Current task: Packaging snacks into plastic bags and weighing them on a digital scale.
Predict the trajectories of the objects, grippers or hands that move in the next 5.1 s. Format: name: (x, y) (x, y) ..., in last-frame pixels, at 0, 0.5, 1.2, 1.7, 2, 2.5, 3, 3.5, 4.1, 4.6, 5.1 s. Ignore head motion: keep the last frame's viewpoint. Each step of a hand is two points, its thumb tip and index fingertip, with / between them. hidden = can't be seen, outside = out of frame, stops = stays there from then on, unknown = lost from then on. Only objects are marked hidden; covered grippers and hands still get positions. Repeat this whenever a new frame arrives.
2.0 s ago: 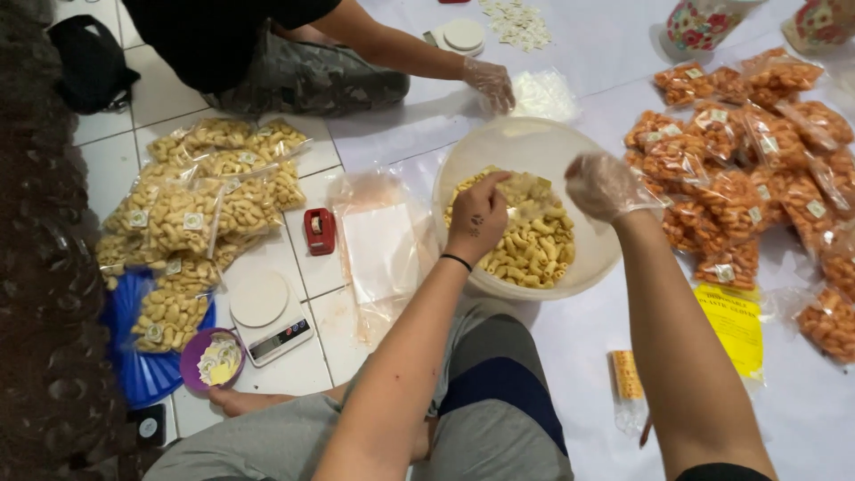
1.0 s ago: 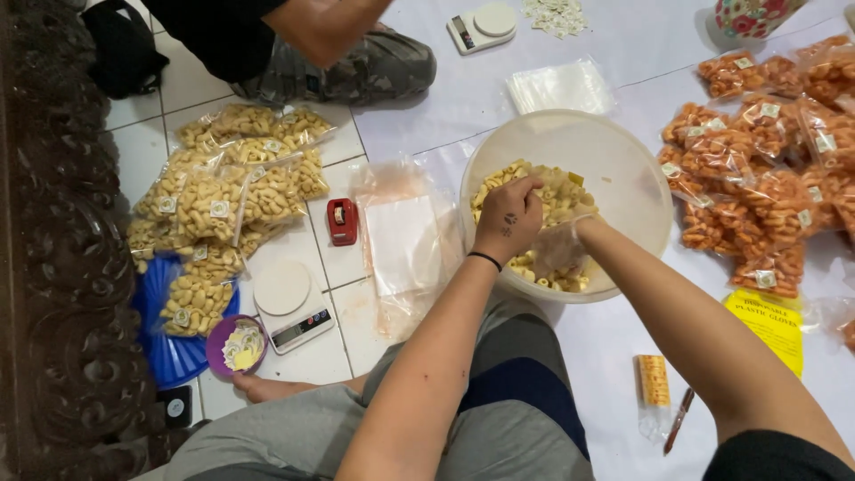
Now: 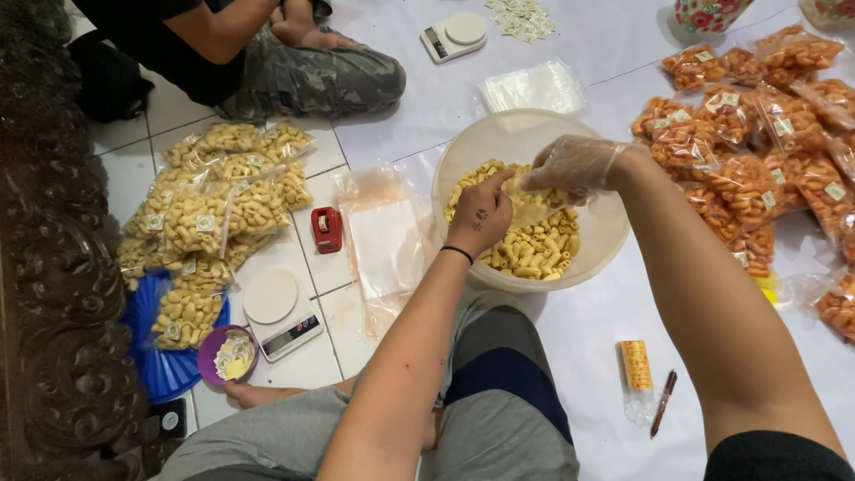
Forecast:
clear plastic bag of yellow macaroni snacks: (532, 203) (532, 202) (526, 189) (530, 192) (528, 196) (529, 198) (533, 201) (542, 188) (532, 194) (521, 195) (522, 204)
handful of yellow macaroni snacks: hidden hidden hidden hidden (555, 231) (537, 189) hidden hidden hidden hidden hidden
left hand: (497, 192)/(510, 173) (498, 194)/(509, 173) (495, 188)/(505, 174) (498, 190)/(509, 176) (498, 192)/(512, 179) (500, 196)/(514, 175) (499, 194)/(513, 170) (495, 169)/(489, 159) (517, 172)/(497, 171) (498, 163)/(498, 202) (497, 163)/(487, 211)
right hand: (526, 186)/(536, 184) (543, 177)/(513, 144) (523, 249)/(534, 226) (527, 269)/(520, 258) (560, 249)/(542, 241) (532, 205)/(531, 178) (527, 180)/(537, 136) (571, 161)/(569, 163) (580, 143)/(581, 145) (558, 157)/(558, 134) (525, 197)/(533, 177)

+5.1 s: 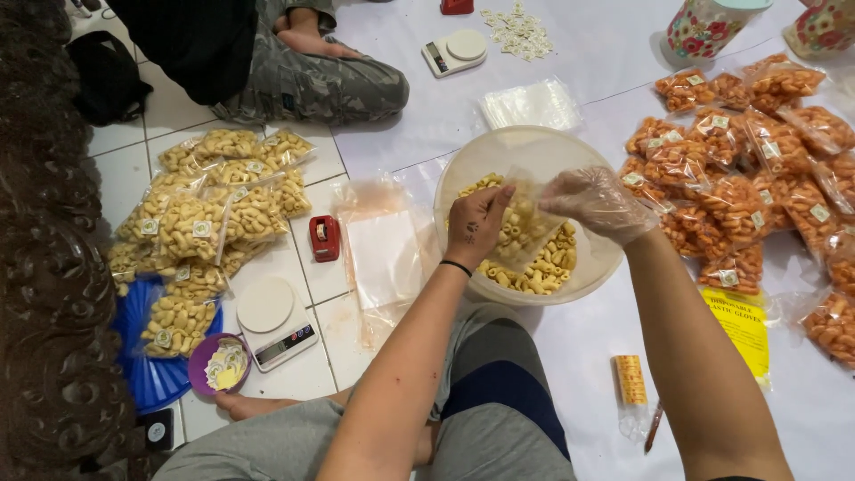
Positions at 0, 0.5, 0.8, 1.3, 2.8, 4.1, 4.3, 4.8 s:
clear plastic bag of yellow macaroni snacks: (528, 219) (526, 221) (494, 220) (298, 292) (270, 287) stops
left hand: (506, 179)/(494, 225) (503, 177)/(501, 200) (456, 181)/(481, 188) (214, 277)/(244, 269) (221, 304)/(215, 299) stops
right hand: (530, 212)/(538, 192) (560, 175)/(562, 179) (518, 163)/(516, 165) (299, 247)/(301, 251) (286, 245)/(305, 245) (277, 240)/(300, 242) (274, 239)/(302, 244) (298, 247)/(306, 249)

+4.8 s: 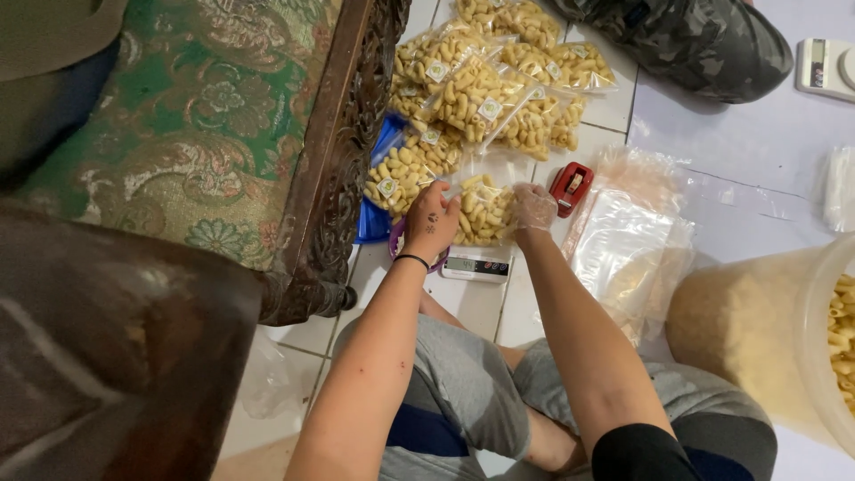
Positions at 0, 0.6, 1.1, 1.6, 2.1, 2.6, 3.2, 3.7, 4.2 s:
clear plastic bag of yellow macaroni snacks: (485, 210) (486, 211) (486, 210) (500, 209) (472, 239) (523, 250) (529, 261) (525, 266) (520, 269)
left hand: (456, 200)/(447, 191) (457, 201)/(449, 192) (458, 200)/(449, 191) (476, 190)/(450, 175) (451, 192)/(464, 196) (420, 253)/(411, 244) (409, 249)/(403, 245) (408, 238)/(403, 236) (416, 219)/(414, 214)
right hand: (515, 190)/(516, 196) (525, 171)/(527, 185) (516, 173)/(522, 189) (528, 187)/(525, 189) (496, 235)/(491, 220) (546, 233)/(541, 230) (555, 243)/(550, 241) (546, 245)/(542, 243) (536, 251)/(531, 248)

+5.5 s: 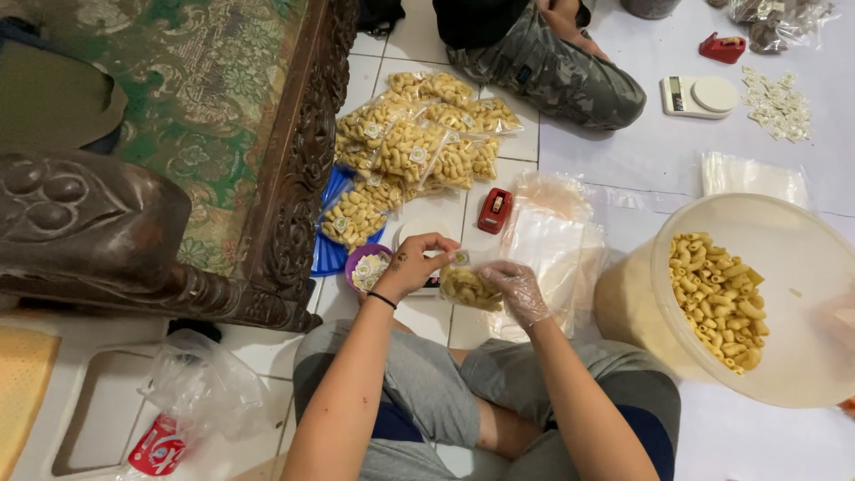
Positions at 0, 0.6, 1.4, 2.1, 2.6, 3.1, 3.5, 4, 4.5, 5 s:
clear plastic bag of yellow macaroni snacks: (472, 283) (472, 281) (475, 278) (472, 281) (468, 291) (458, 294) (459, 290) (476, 286) (479, 286) (478, 296)
small white label: (460, 257) (467, 265) (492, 254) hidden hidden hidden hidden hidden hidden hidden
left hand: (455, 256)/(455, 254) (459, 264)/(460, 262) (460, 265)/(465, 261) (467, 267)/(473, 263) (464, 261)/(470, 259) (463, 260)/(467, 258) (457, 252)/(461, 250) (476, 270)/(443, 229) (460, 253)/(474, 255) (459, 256)/(470, 259)
right hand: (479, 271)/(479, 269) (486, 262)/(499, 237) (499, 252)/(500, 250) (491, 274)/(491, 269) (480, 287)/(483, 279) (462, 285)/(476, 276) (474, 272)/(483, 285) (484, 261)/(490, 268) (472, 253)/(492, 226) (502, 268)/(500, 273)

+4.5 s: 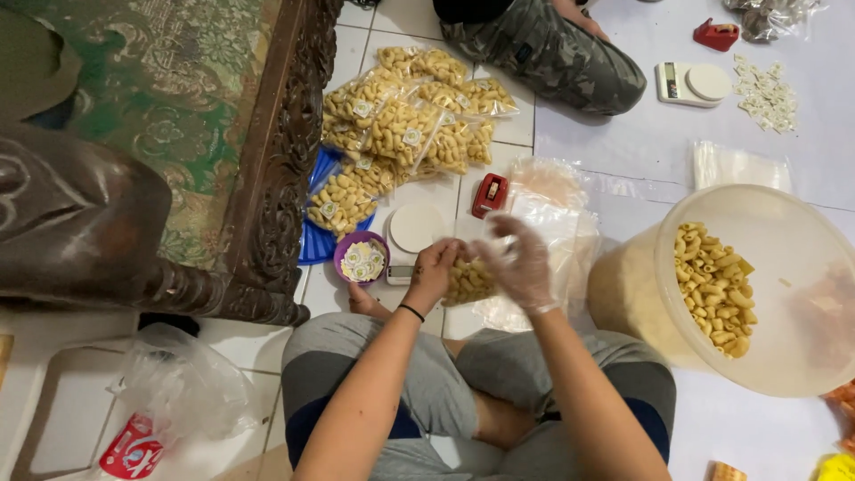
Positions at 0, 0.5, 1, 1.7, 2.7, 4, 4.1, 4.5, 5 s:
left hand: (452, 242)/(466, 244) (449, 246)/(461, 249) (451, 257)/(463, 254) (448, 253)/(455, 250) (442, 254)/(449, 253) (448, 257)/(461, 252) (448, 257)/(461, 253) (445, 260)/(457, 260) (457, 262)/(458, 249)
right hand: (467, 244)/(488, 216) (495, 259)/(492, 264) (504, 261)/(500, 253) (506, 264)/(505, 248) (505, 261)/(504, 252) (498, 267)/(503, 246) (497, 268)/(501, 247) (504, 270)/(500, 259) (501, 269)/(506, 253)

